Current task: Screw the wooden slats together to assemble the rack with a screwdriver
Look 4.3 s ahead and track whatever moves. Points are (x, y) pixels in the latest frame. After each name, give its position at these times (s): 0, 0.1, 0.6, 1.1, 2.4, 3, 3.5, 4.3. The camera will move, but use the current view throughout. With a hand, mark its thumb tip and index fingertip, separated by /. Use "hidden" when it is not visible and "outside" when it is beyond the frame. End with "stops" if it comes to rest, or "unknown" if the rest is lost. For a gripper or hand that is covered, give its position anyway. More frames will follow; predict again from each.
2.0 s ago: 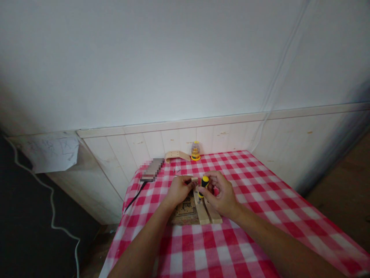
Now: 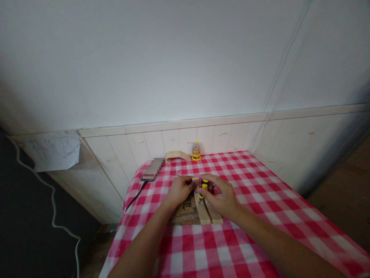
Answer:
yellow and black screwdriver: (203, 188) (203, 188) (202, 188) (203, 187) (205, 187) (207, 180) (205, 180) (202, 181)
right hand: (199, 188)/(199, 176) (201, 187)/(198, 176) (204, 186)/(199, 174) (201, 186)/(200, 176) (199, 187)/(205, 178) (204, 179)/(208, 169) (203, 180)/(203, 169) (203, 180)/(201, 169)

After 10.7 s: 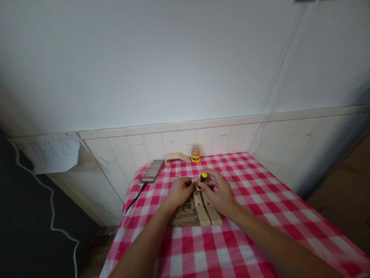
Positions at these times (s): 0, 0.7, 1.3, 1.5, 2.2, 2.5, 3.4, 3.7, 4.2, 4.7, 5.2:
yellow and black screwdriver: (202, 182) (204, 186) (202, 187) stops

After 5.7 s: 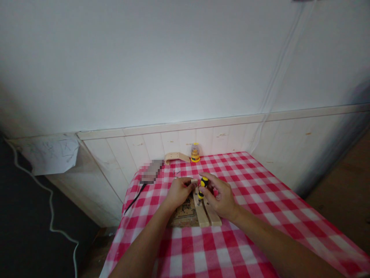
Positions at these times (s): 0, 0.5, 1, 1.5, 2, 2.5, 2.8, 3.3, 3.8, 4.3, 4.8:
yellow and black screwdriver: (203, 188) (203, 181) (201, 182) stops

